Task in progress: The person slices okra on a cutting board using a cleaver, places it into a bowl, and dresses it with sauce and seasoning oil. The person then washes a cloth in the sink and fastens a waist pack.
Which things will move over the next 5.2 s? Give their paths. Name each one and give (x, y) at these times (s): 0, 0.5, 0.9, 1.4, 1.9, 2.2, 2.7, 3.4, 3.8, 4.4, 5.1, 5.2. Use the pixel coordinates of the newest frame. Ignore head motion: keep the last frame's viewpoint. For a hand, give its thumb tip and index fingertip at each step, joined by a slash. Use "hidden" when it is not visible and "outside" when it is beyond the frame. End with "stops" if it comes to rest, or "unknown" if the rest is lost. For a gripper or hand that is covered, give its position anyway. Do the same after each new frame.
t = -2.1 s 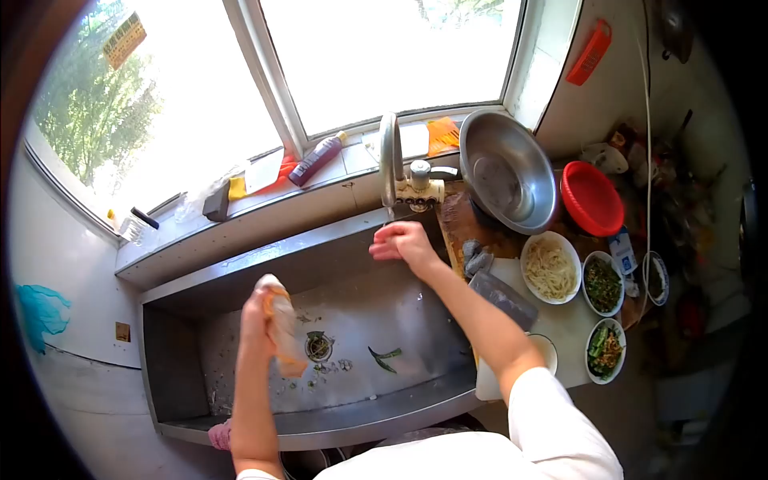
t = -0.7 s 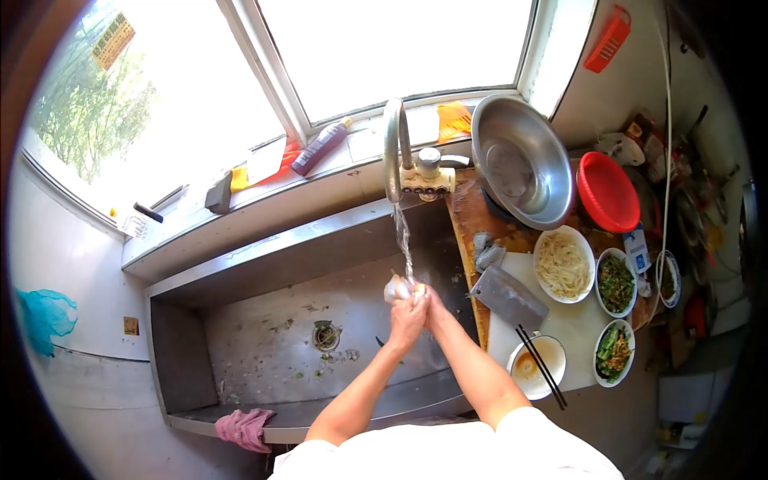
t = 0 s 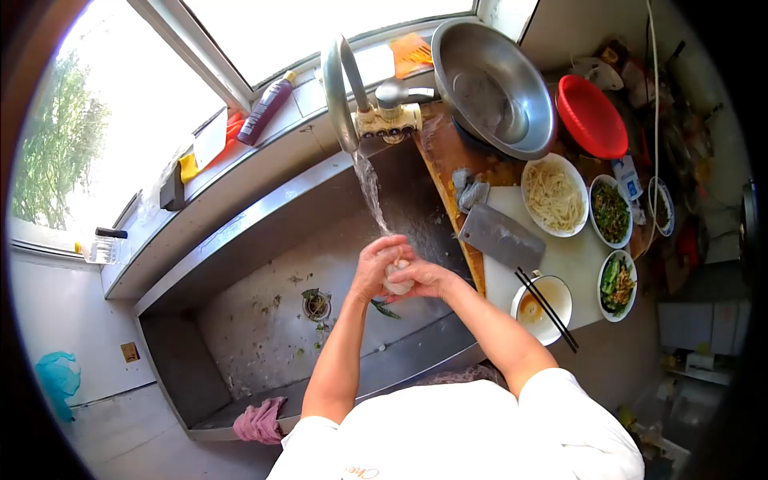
white and orange cloth: (397, 278) (389, 271) (383, 266) (414, 262) (391, 268) (389, 269) (364, 302) hidden hidden (397, 338) (583, 389) (585, 410)
chrome faucet lever: (414, 94) (414, 94) (414, 94) (412, 92) (392, 108) (392, 108) (392, 108) hidden hidden hidden hidden hidden
left hand: (396, 246)/(401, 239) (381, 251)/(383, 248) (370, 242)/(361, 247) (414, 230)/(409, 235) (378, 240)/(376, 246) (365, 261)/(356, 271) (345, 298)/(345, 282) (315, 263)/(326, 267) (338, 279)/(336, 275) (382, 348)/(385, 349) (612, 420)/(604, 425) (616, 421)/(612, 420)
right hand: (388, 277)/(381, 260) (385, 282)/(389, 264) (376, 235)/(372, 235) (403, 135)/(400, 113) (397, 176)/(405, 163) (372, 257)/(359, 260) (334, 327)/(325, 298) (332, 299)/(340, 288) (350, 299)/(355, 290) (430, 363)/(418, 353) (602, 415)/(598, 407) (604, 422)/(600, 417)

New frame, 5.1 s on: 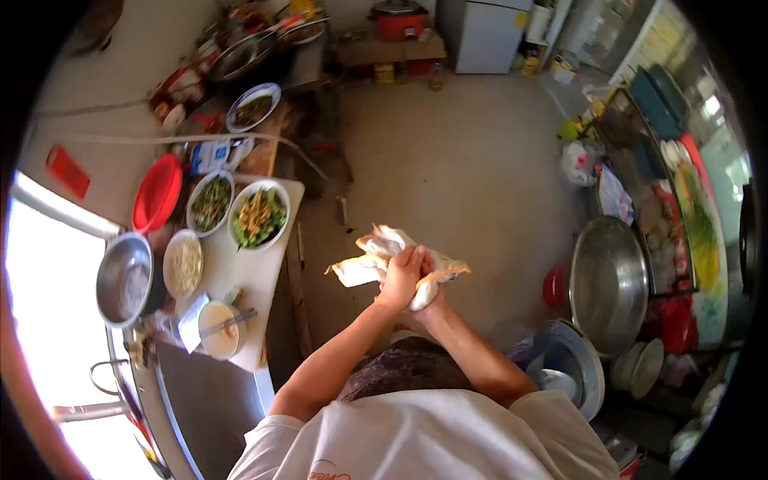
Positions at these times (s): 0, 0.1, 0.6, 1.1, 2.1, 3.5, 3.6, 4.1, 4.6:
white and orange cloth: (390, 262) (433, 257) (475, 235) (410, 176) (249, 294) hidden hidden hidden hidden
left hand: (418, 247)/(424, 258) (436, 231)/(435, 236) (470, 202)/(470, 209) (418, 166)/(402, 160) (370, 392)/(363, 391) (454, 126)/(447, 130) (461, 91)/(455, 93) (526, 40)/(524, 39) (537, 13)/(532, 12)
right hand: (410, 258)/(398, 261) (430, 251)/(420, 256) (457, 211)/(461, 200) (423, 178)/(418, 170) (523, 277)/(515, 280) (576, 160)/(575, 163) (579, 156)/(576, 157) (587, 114)/(586, 116) (559, 35)/(552, 31)

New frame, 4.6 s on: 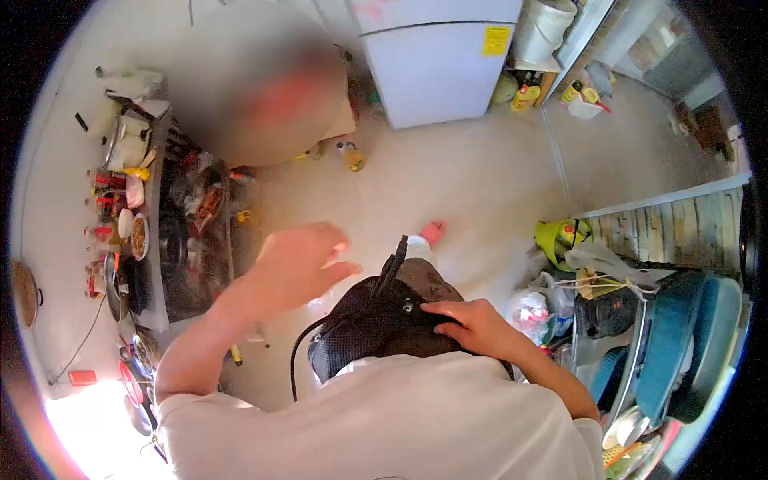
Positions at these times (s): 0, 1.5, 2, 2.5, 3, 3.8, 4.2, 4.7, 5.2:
left hand: (358, 278)/(347, 265) (600, 82)/(597, 78) (601, 42)/(604, 39) (618, 53)/(617, 47) (624, 65)/(625, 61) (610, 60)/(608, 58) (600, 53)/(602, 51) (599, 47)/(594, 44) (611, 48)/(601, 48)
right hand: (436, 331)/(424, 306) (649, 128)/(644, 111) (643, 73)/(634, 59) (657, 69)/(653, 67) (639, 68)/(637, 71) (619, 62)/(619, 66) (610, 58)/(611, 61) (609, 52)/(610, 55) (616, 52)/(616, 54)

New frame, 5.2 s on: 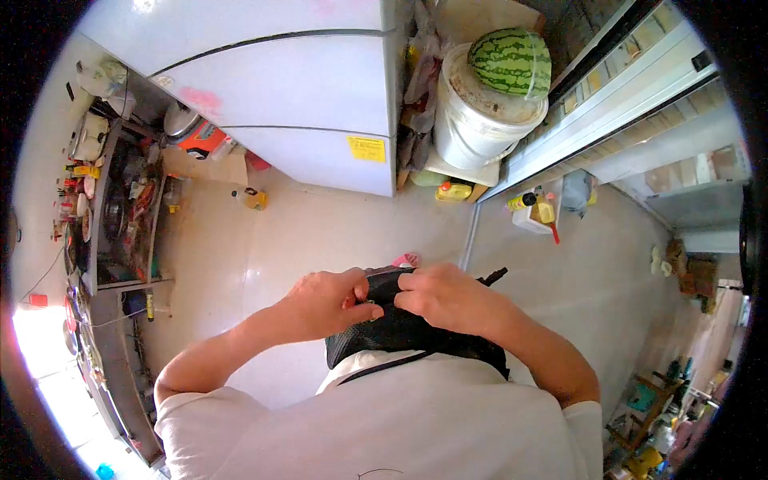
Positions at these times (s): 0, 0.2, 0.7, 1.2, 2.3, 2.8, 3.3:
left hand: (375, 308)/(359, 297) (375, 324)/(366, 302) (331, 317)/(332, 309) (312, 327)/(308, 322) (331, 326)/(335, 301) (320, 322)/(328, 309) (329, 325)/(326, 312)
right hand: (412, 304)/(411, 305) (412, 305)/(409, 306) (401, 304)/(400, 307) (383, 297)/(380, 297) (368, 290)/(366, 281) (368, 293)/(359, 281) (367, 307)/(366, 299)

